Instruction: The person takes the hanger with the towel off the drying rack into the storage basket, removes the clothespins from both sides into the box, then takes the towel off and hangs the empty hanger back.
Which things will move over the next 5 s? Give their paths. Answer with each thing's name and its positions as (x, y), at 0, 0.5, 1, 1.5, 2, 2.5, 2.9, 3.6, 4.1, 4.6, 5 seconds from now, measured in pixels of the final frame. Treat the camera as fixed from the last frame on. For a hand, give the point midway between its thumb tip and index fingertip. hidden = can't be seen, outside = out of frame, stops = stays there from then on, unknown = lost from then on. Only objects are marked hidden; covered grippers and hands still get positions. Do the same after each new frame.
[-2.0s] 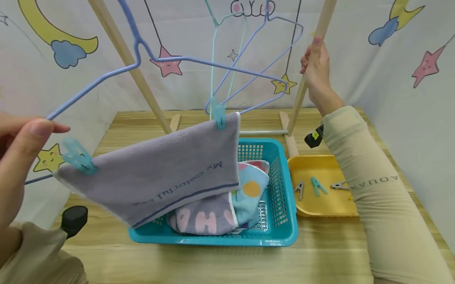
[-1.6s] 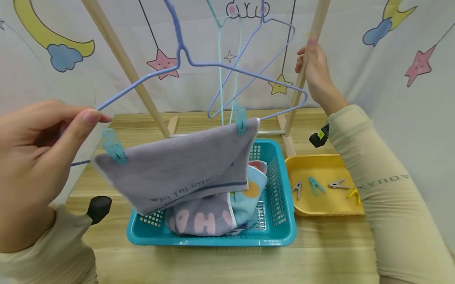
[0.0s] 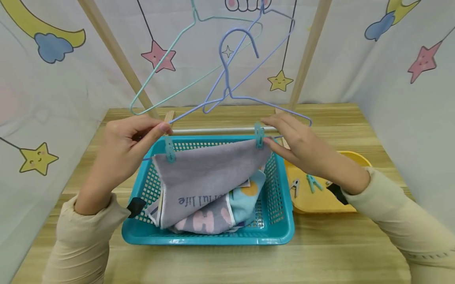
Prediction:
blue wire hanger: (229, 96) (228, 104) (231, 111) (228, 111) (226, 109) (229, 112) (229, 112) (229, 112) (229, 113) (231, 112) (235, 113)
gray towel with lettering: (203, 175) (205, 178) (207, 181) (207, 181) (207, 181) (207, 179) (207, 178) (208, 179) (207, 179) (206, 184) (207, 185)
translucent teal clothespin: (259, 136) (254, 138) (252, 145) (252, 148) (255, 147) (264, 138) (300, 135) (297, 178) stops
translucent teal clothespin: (170, 149) (174, 151) (177, 153) (177, 155) (175, 155) (177, 154) (176, 154) (177, 154) (177, 155) (179, 156) (181, 156)
left hand: (167, 131) (174, 136) (178, 138) (177, 137) (175, 138) (178, 139) (177, 139) (177, 139) (176, 139) (178, 139) (181, 139)
right hand: (259, 133) (252, 133) (247, 139) (248, 143) (254, 142) (265, 134) (295, 130) (305, 150) (254, 147) (186, 151) (180, 155)

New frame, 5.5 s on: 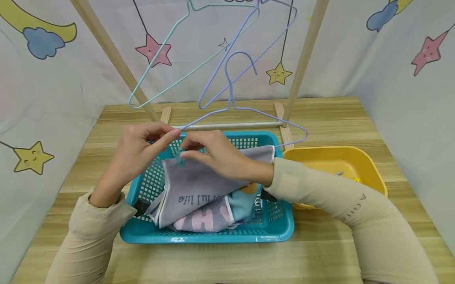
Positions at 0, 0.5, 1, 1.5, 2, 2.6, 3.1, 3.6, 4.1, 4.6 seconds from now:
blue wire hanger: (232, 107) (230, 107) (231, 108) (232, 109) (231, 108) (231, 108) (231, 108) (229, 109) (227, 110) (228, 96)
gray towel with lettering: (205, 183) (203, 182) (206, 176) (207, 176) (207, 175) (205, 177) (205, 177) (205, 173) (207, 163) (229, 146)
translucent teal clothespin: (181, 156) (201, 151) (274, 145) (302, 171) stops
right hand: (178, 154) (198, 155) (268, 144) (301, 150) (268, 148) (224, 149) (223, 151) (221, 142) (230, 131) (255, 97)

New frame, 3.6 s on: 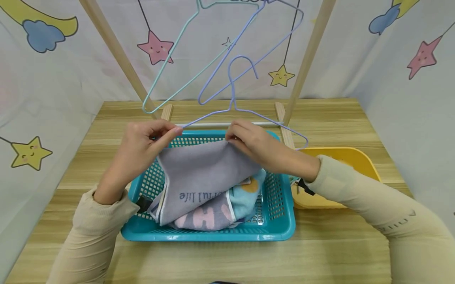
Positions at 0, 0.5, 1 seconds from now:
blue wire hanger: (233, 108) (231, 109) (231, 96)
gray towel with lettering: (208, 172) (210, 162) (234, 145)
right hand: (224, 141) (234, 131) (262, 96)

